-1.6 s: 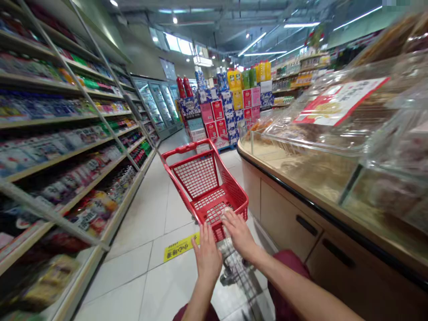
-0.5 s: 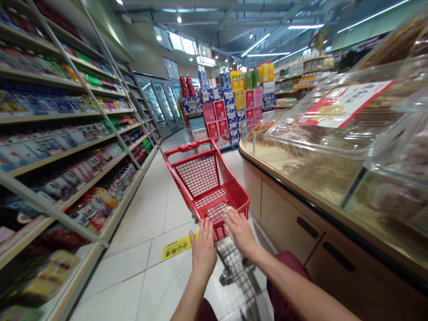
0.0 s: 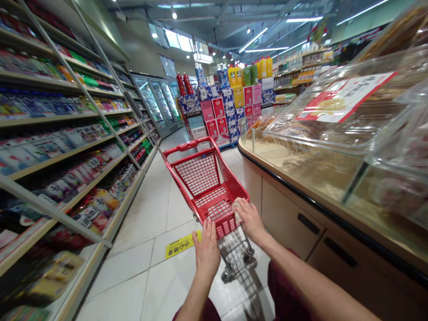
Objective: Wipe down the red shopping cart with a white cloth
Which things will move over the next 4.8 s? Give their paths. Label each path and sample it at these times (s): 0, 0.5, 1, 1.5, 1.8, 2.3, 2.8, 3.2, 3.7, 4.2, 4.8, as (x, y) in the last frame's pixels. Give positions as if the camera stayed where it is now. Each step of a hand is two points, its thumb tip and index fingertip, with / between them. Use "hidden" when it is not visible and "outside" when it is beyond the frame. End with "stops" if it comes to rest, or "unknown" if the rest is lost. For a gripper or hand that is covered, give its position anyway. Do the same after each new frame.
red shopping cart: (208, 188) (208, 190) (208, 189) (208, 188) (204, 189) (200, 195) (192, 206) (186, 212) (187, 212) (189, 212) (191, 212)
white cloth: (237, 209) (240, 210) (223, 215) (247, 200) (234, 213) (249, 204) (247, 207) (242, 201) (247, 200) (251, 203) (255, 203)
left hand: (209, 249)/(214, 223) (210, 248)/(214, 223) (211, 249)/(214, 224) (206, 240)/(209, 219) (203, 237)/(205, 226) (215, 234)/(217, 213) (195, 231)/(195, 211) (204, 235)/(203, 213) (204, 235)/(204, 214) (206, 237)/(206, 215) (211, 236)/(209, 213)
right hand: (243, 220)/(233, 209) (246, 217)/(236, 206) (234, 224)/(223, 216) (250, 214)/(241, 202) (240, 219)/(228, 210) (251, 211)/(241, 204) (253, 218)/(240, 205) (248, 202)/(240, 195) (250, 204)/(243, 196) (256, 208)/(246, 199) (255, 209)/(247, 196)

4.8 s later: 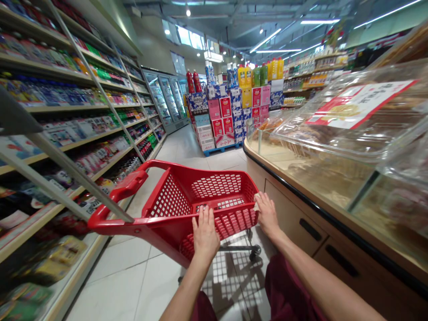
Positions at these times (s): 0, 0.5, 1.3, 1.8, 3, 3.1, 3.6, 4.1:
white cloth: (257, 203) (238, 210) (259, 203) (248, 214) (227, 203) (235, 202) (259, 200) (235, 202)
left hand: (212, 233)/(211, 210) (209, 233)/(207, 210) (214, 233)/(213, 209) (240, 220)/(240, 216) (192, 223)/(189, 206) (193, 225)/(191, 208) (197, 228)/(195, 208) (197, 227)/(195, 209)
right hand: (257, 209)/(250, 196) (249, 212)/(238, 199) (255, 209)/(249, 197) (257, 207)/(251, 202) (238, 210)/(229, 201) (245, 207)/(234, 200) (263, 206)/(257, 195) (240, 208)/(233, 199)

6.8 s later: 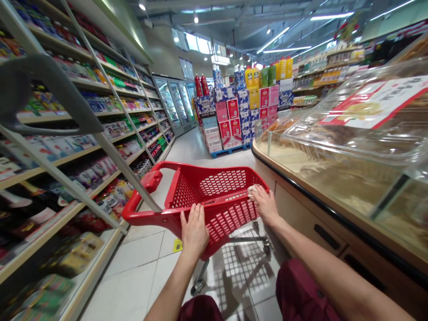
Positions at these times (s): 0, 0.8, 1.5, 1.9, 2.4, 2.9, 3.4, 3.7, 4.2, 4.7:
white cloth: (253, 193) (257, 209) (233, 229) (216, 230) (186, 227) (179, 247) (221, 206) (220, 207) (261, 197) (241, 203)
left hand: (203, 226)/(203, 206) (200, 232)/(200, 210) (196, 242)/(198, 220) (185, 266)/(188, 241) (169, 270)/(168, 246) (158, 276)/(157, 251) (171, 238)/(168, 216) (187, 230)/(187, 209) (204, 229)/(202, 209) (204, 230)/(202, 210)
right hand: (256, 199)/(249, 191) (264, 215)/(254, 207) (237, 230)/(228, 226) (222, 235)/(213, 230) (195, 241)/(186, 237) (174, 258)/(168, 256) (222, 214)/(212, 207) (229, 213)/(218, 205) (260, 206)/(254, 197) (255, 209)/(245, 201)

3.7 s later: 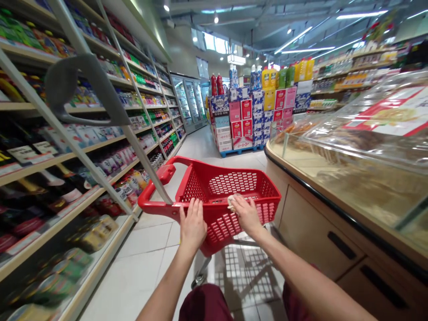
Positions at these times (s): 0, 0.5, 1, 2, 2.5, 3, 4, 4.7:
white cloth: (233, 202) (273, 197) (253, 201) (261, 201) (272, 199) (270, 202) (194, 208) (166, 198)
left hand: (201, 219)/(202, 201) (216, 222)/(215, 202) (217, 222)/(215, 203) (218, 225)/(216, 205) (218, 226)/(217, 205) (219, 226)/(217, 206) (166, 215)/(165, 202) (153, 226)/(156, 202)
right hand: (241, 209)/(231, 201) (272, 206)/(266, 197) (267, 208)/(257, 200) (271, 212)/(262, 201) (274, 211)/(266, 200) (274, 212)/(267, 202) (203, 217)/(191, 208) (172, 206)/(159, 208)

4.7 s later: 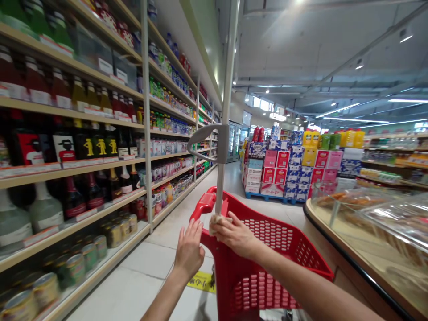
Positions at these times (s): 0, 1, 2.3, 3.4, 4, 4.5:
red shopping cart: (255, 251) (264, 235) (258, 230) (264, 231) (271, 229) (280, 231)
white cloth: (216, 224) (255, 241) (284, 233) (298, 246) (254, 221) (234, 213)
left hand: (195, 246)/(202, 223) (234, 245)/(241, 232) (280, 237)/(277, 221) (287, 248)/(290, 239) (254, 227)/(256, 220) (236, 216)/(237, 212)
right hand: (220, 234)/(209, 231) (257, 261)/(251, 248) (292, 237)/(281, 221) (310, 243)/(306, 226) (306, 247)/(297, 245) (295, 249)/(288, 242)

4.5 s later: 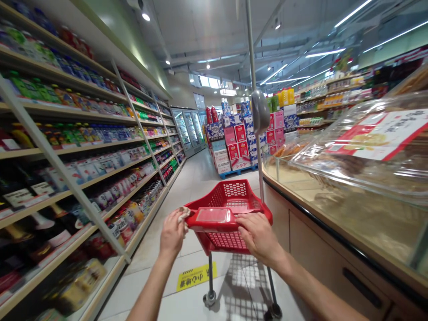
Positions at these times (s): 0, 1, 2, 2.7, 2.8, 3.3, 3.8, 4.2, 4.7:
red shopping cart: (227, 217) (232, 222) (237, 225) stops
white cloth: (184, 216) (210, 220) (230, 221) (221, 221) (221, 223) (234, 217) (206, 223) (212, 219) (186, 222)
left hand: (186, 219)/(189, 212) (207, 219)/(211, 212) (228, 226)/(232, 217) (232, 232)/(236, 220) (223, 230)/(227, 218) (226, 232)/(232, 219) (206, 231)/(210, 221) (213, 231)/(217, 221) (195, 230)/(198, 221)
right hand: (242, 228)/(236, 223) (260, 227)/(251, 219) (268, 228)/(260, 217) (258, 223)/(252, 212) (257, 224)/(250, 213) (259, 227)/(251, 217) (263, 228)/(256, 216) stops

